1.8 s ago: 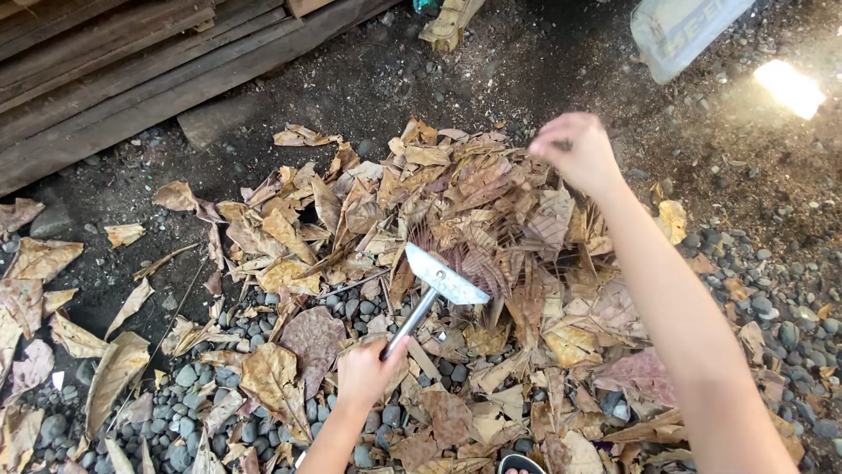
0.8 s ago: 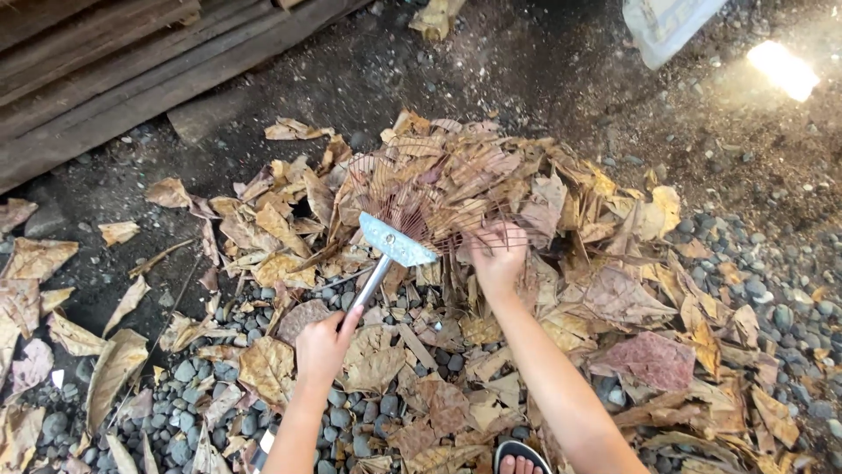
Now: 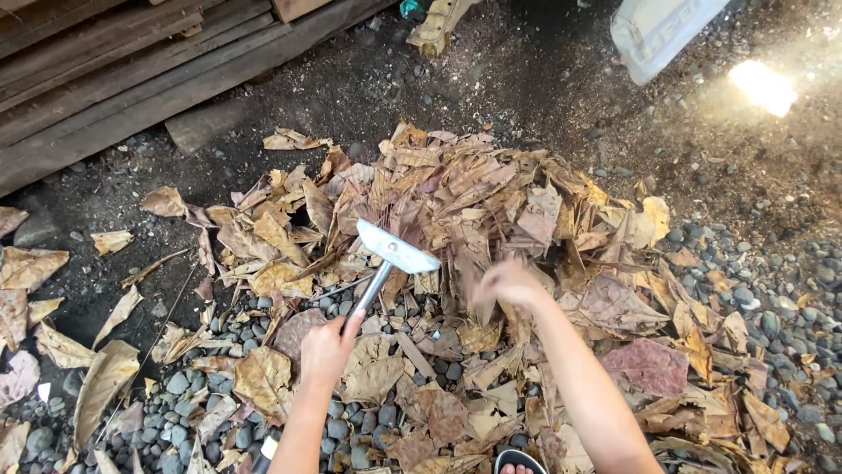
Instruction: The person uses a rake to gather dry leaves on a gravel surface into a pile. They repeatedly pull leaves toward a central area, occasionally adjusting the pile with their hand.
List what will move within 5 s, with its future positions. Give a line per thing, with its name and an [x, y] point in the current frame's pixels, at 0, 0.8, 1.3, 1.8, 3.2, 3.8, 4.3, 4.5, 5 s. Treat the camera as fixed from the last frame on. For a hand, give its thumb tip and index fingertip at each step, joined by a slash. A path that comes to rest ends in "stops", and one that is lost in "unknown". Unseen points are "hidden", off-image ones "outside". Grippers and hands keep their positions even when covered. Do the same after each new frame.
rake with metal handle: [372, 290] [390, 271] [395, 253] [356, 213] hidden hidden hidden hidden hidden
left hand: [366, 320]/[356, 336] [387, 283]/[382, 300] [357, 364]/[351, 377] [342, 299]/[342, 322] [732, 265]/outside [580, 324]/[713, 287] [571, 363]/[655, 294] [709, 430]/[807, 331] outside
right hand: [476, 299]/[475, 297] [334, 356]/[330, 360] [396, 254]/[381, 270] [353, 222]/[348, 225] unknown

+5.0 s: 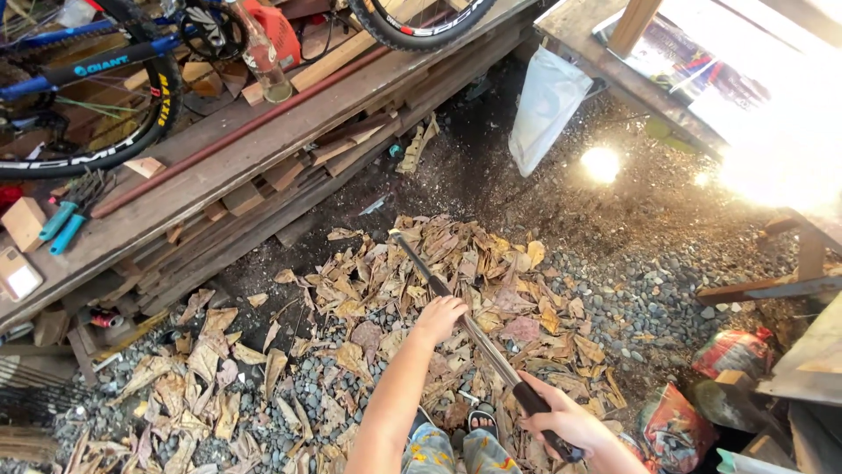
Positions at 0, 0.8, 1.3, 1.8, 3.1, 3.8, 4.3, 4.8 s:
rake with metal handle: [439, 290] [411, 294] [436, 305] [480, 324] [454, 289] [463, 302] [505, 333] [510, 353]
left hand: [452, 321]/[470, 312] [426, 325]/[430, 303] [453, 331]/[459, 312] [526, 371]/[524, 348] [460, 322]/[478, 306] [476, 339]/[488, 321] [545, 384]/[545, 362] [576, 426]/[551, 394]
right hand: [526, 424]/[515, 371] [481, 367]/[473, 336] [521, 384]/[508, 353] [639, 451]/[601, 415] [500, 361]/[493, 360] [507, 372]/[500, 345] [596, 442]/[573, 408] [643, 471]/[623, 444]

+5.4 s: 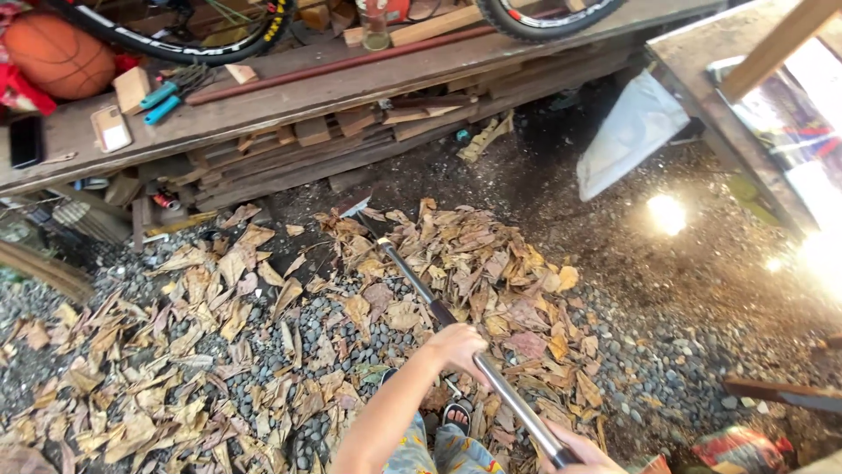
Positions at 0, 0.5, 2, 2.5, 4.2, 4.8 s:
rake with metal handle: [441, 313] [367, 271] [474, 316] [429, 264] [474, 322] [387, 310]
left hand: [487, 390]/[475, 363] [396, 315]/[394, 288] [507, 372]/[503, 349] [456, 300]/[453, 285] [522, 386]/[506, 361] [427, 319]/[426, 322]
right hand: [549, 465]/[529, 419] [420, 361]/[414, 329] [597, 473]/[585, 436] [479, 383]/[476, 346] outside/[591, 437] [521, 430]/[494, 384]

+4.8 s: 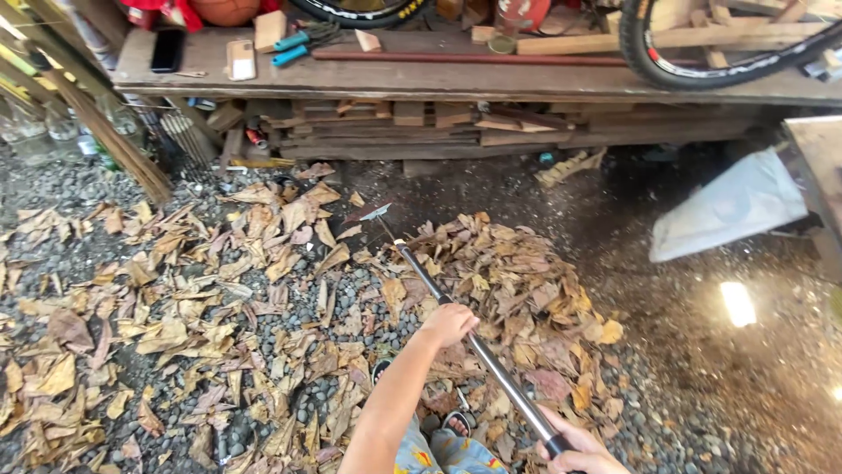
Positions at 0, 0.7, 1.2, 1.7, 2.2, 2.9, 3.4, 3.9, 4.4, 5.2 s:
rake with metal handle: [445, 302] [346, 256] [258, 257] [155, 219] [69, 180] outside outside outside outside outside
left hand: [478, 323]/[474, 325] [376, 293]/[378, 279] [306, 285]/[304, 266] [210, 236]/[202, 217] [122, 183]/[129, 189] outside/[18, 193] outside outside outside outside
right hand: [552, 461]/[532, 408] [429, 362]/[418, 326] [354, 324]/[337, 295] [253, 228]/[241, 216] [158, 175]/[146, 171] [25, 185]/[26, 183] outside outside outside outside

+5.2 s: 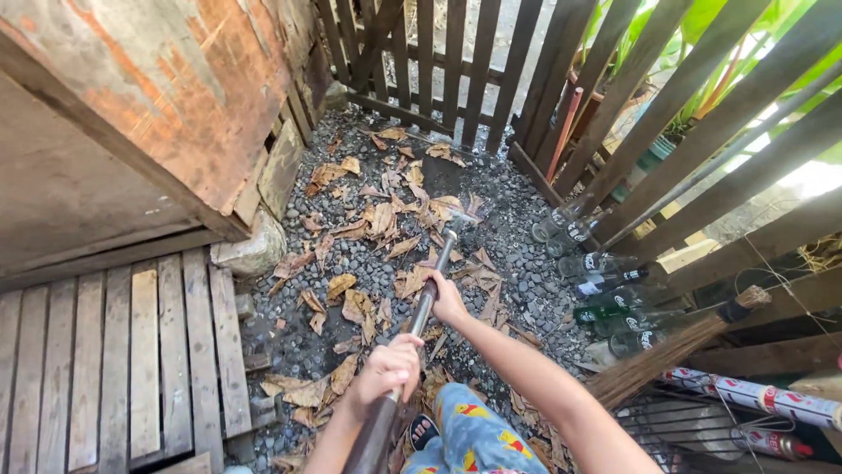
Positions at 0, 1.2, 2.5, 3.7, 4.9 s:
rake with metal handle: [429, 292] [420, 127] [375, 219] [387, 123] [418, 221]
left hand: [408, 370]/[407, 399] [403, 143]/[402, 150] [369, 262]/[351, 281] [410, 153]/[403, 164] [407, 221]/[414, 221]
right hand: [426, 297]/[422, 279] [426, 151]/[419, 143] [371, 246]/[373, 241] [388, 159]/[390, 155] [433, 271]/[440, 257]

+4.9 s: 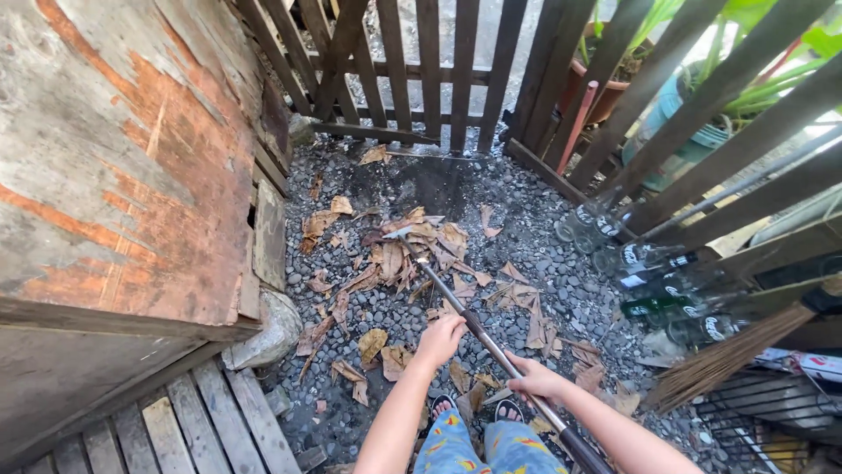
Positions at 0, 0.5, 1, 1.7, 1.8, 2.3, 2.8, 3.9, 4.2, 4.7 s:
rake with metal handle: [470, 320] [505, 319] [475, 274] [415, 196] [416, 198] [440, 234] [464, 271] [416, 212] [427, 228] [466, 270]
left hand: [461, 328]/[466, 322] [526, 353]/[535, 350] [499, 307]/[506, 311] [423, 244]/[446, 232] [425, 250]/[450, 236] [457, 278]/[484, 272] [478, 311]/[492, 308] [428, 260]/[444, 253] [439, 273]/[460, 265] [482, 315]/[502, 310]
right hand: [508, 382]/[504, 351] [629, 461]/[609, 405] [572, 409]/[563, 367] [450, 263]/[446, 242] [451, 268]/[449, 248] [502, 321]/[501, 294] [546, 383]/[530, 341] [439, 281]/[440, 265] [462, 306]/[470, 292] [531, 383]/[525, 349]

